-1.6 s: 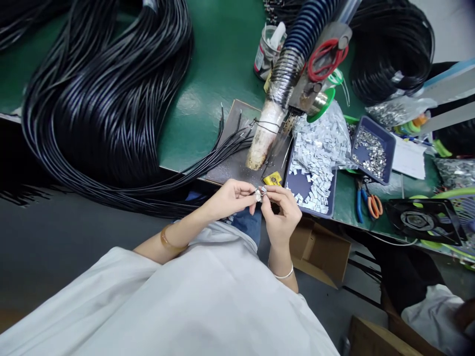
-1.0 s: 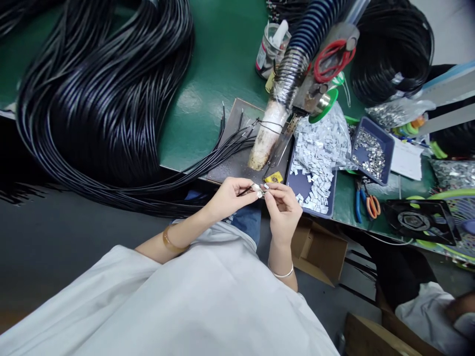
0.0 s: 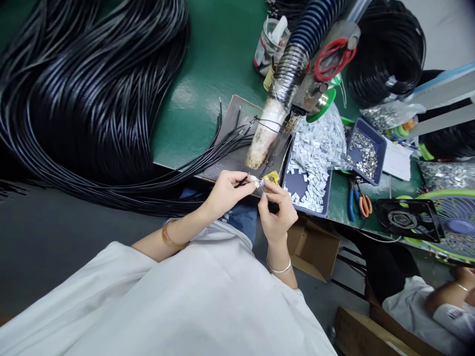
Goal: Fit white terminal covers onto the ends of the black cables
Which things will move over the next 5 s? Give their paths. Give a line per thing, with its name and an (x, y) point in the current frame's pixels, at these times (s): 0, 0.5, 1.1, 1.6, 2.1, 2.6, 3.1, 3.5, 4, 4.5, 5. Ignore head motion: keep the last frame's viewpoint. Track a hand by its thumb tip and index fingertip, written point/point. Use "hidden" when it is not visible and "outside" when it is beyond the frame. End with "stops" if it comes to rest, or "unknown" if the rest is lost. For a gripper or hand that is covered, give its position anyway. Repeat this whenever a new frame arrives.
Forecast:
black cable: hidden hidden hidden hidden hidden (212, 163) (243, 189) (244, 189) (246, 192) (242, 189) (240, 182)
white terminal cover: hidden hidden hidden hidden hidden hidden (304, 179) (267, 190) (263, 188) (271, 182) (262, 183)
left hand: (261, 185)/(259, 189) (260, 179)/(255, 184) (258, 182)/(259, 183) (258, 184)/(258, 185) (258, 187)/(259, 192) (228, 159)/(230, 170) (260, 192)/(256, 193) (265, 193)/(258, 197) (266, 196)/(258, 203) (261, 193)/(260, 195) (258, 185)/(259, 187)
right hand: (262, 196)/(263, 196) (265, 192)/(265, 191) (265, 189)/(265, 188) (265, 189)/(265, 189) (292, 196)/(291, 196) (308, 178)/(309, 182) (301, 184)/(303, 190) (271, 193)/(270, 194) (265, 195)/(262, 194) (279, 194)/(274, 191) (267, 195)/(267, 194)

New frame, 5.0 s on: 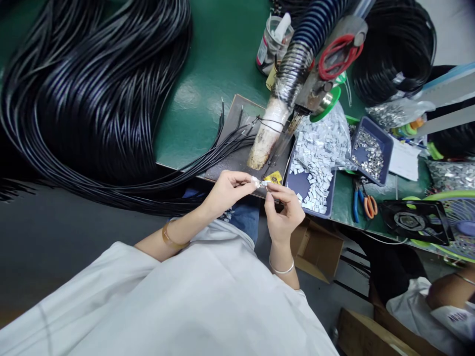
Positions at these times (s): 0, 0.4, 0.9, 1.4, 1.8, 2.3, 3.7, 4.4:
black cable: (243, 183) (245, 179) (245, 179) (246, 180) (246, 180) (244, 181) (245, 180) (245, 215)
white terminal cover: (265, 184) (267, 180) (266, 180) (267, 182) (266, 180) (267, 183) (267, 180) (264, 222)
left hand: (260, 186)/(262, 188) (262, 183)/(263, 184) (260, 182)/(262, 182) (260, 183)/(261, 185) (259, 184)/(263, 184) (258, 185)/(259, 189) (260, 183)/(262, 186) (252, 219)/(257, 221)
right hand: (269, 195)/(269, 195) (267, 192)/(267, 191) (266, 189)/(266, 189) (266, 190)/(267, 192) (265, 189)/(266, 189) (290, 193)/(295, 188) (266, 190)/(267, 193) (339, 204)/(348, 203)

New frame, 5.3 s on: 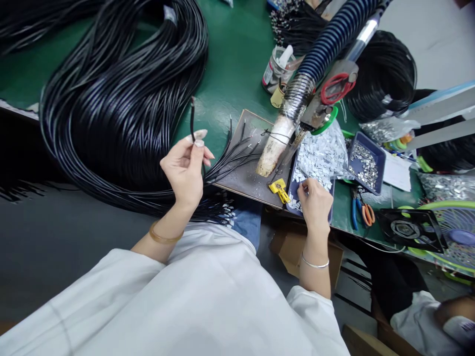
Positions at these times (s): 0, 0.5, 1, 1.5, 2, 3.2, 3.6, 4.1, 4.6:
black cable: (192, 124) (263, 211) (256, 196) (255, 199) (253, 198) (253, 184) stops
white terminal cover: hidden (308, 192) (273, 195) (270, 198) (272, 193) (273, 185) stops
left hand: (204, 142)/(210, 140) (275, 214)/(274, 220) (279, 201)/(272, 203) (277, 204)/(264, 212) (270, 204)/(266, 207) (272, 188)/(271, 187) (268, 189)/(269, 188) stops
right hand: (303, 186)/(301, 189) (311, 197)/(312, 200) (278, 199)/(277, 198) (275, 203)/(273, 203) (278, 200)/(276, 200) (273, 197)/(272, 195) (273, 196)/(273, 195) (272, 199)/(273, 200) (272, 192)/(272, 191)

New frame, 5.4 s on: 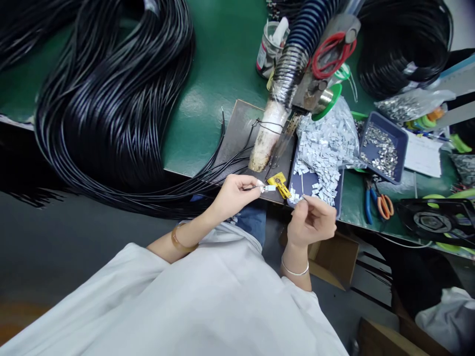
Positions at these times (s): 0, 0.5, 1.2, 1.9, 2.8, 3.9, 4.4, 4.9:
black cable: (249, 187) (247, 181) (248, 185) (255, 215) (255, 215) hidden hidden hidden
white terminal cover: (271, 188) (270, 181) (270, 186) (271, 223) (271, 223) hidden hidden hidden
black cable: hidden hidden hidden (241, 162) (243, 193) (250, 195) (247, 187) (247, 185)
left hand: (265, 191)/(267, 192) (264, 185)/(265, 185) (265, 190)/(266, 191) (243, 170)/(245, 173) (261, 195)/(260, 198) (265, 202)/(262, 206) (264, 193)/(262, 195) (266, 187)/(264, 190)
right hand: (298, 200)/(304, 195) (271, 190)/(269, 190) (280, 192)/(281, 193) (315, 186)/(315, 191) (275, 193)/(272, 193) (268, 199)/(266, 198) stops

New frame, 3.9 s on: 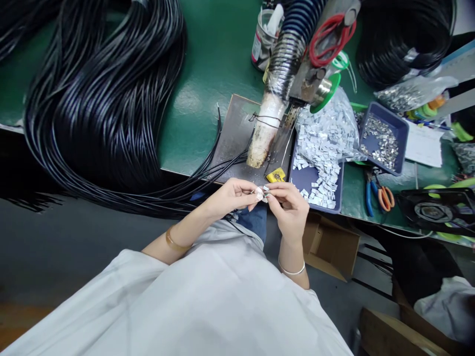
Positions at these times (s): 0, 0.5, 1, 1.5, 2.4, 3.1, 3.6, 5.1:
black cable: (249, 192) (245, 184) (245, 182) (246, 177) (246, 178) (246, 178) (247, 180) (246, 183)
white terminal cover: (266, 189) (264, 186) (265, 181) (269, 176) (268, 178) (268, 177) (268, 180) (266, 183)
left hand: (265, 198)/(261, 203) (263, 190)/(261, 191) (264, 184)/(263, 187) (263, 179)/(264, 181) (262, 181)/(263, 181) (261, 179)/(263, 182) (261, 182)/(265, 182) (262, 185)/(266, 185)

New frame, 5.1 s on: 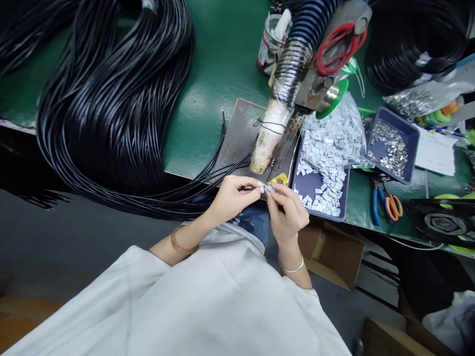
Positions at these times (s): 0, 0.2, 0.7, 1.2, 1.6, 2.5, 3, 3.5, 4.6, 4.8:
black cable: (248, 188) (248, 189) (252, 207) hidden hidden hidden hidden hidden hidden hidden
white terminal cover: (269, 189) (269, 190) (273, 213) hidden hidden hidden hidden hidden hidden hidden
black cable: hidden hidden hidden (242, 184) (247, 191) (250, 195) (247, 195) (246, 192) (248, 183) (248, 184)
white terminal cover: hidden hidden hidden hidden (276, 194) (268, 194) (267, 189) (270, 193) (272, 180) (270, 184)
left hand: (264, 191)/(269, 190) (265, 192)/(269, 193) (257, 200)/(256, 213) (259, 194)/(255, 191) (268, 200)/(259, 201) (269, 203)/(260, 209) (264, 197)/(260, 202) (264, 197)/(263, 199) (265, 186)/(265, 187) (263, 187)/(264, 189)
right hand: (268, 195)/(267, 194) (268, 195)/(267, 196) (336, 202)/(341, 199) (322, 184)/(321, 188) (283, 196)/(283, 199) (270, 200)/(268, 200) (268, 200)/(267, 197) (277, 202)/(277, 202) (269, 192)/(268, 191) (269, 193)/(269, 193)

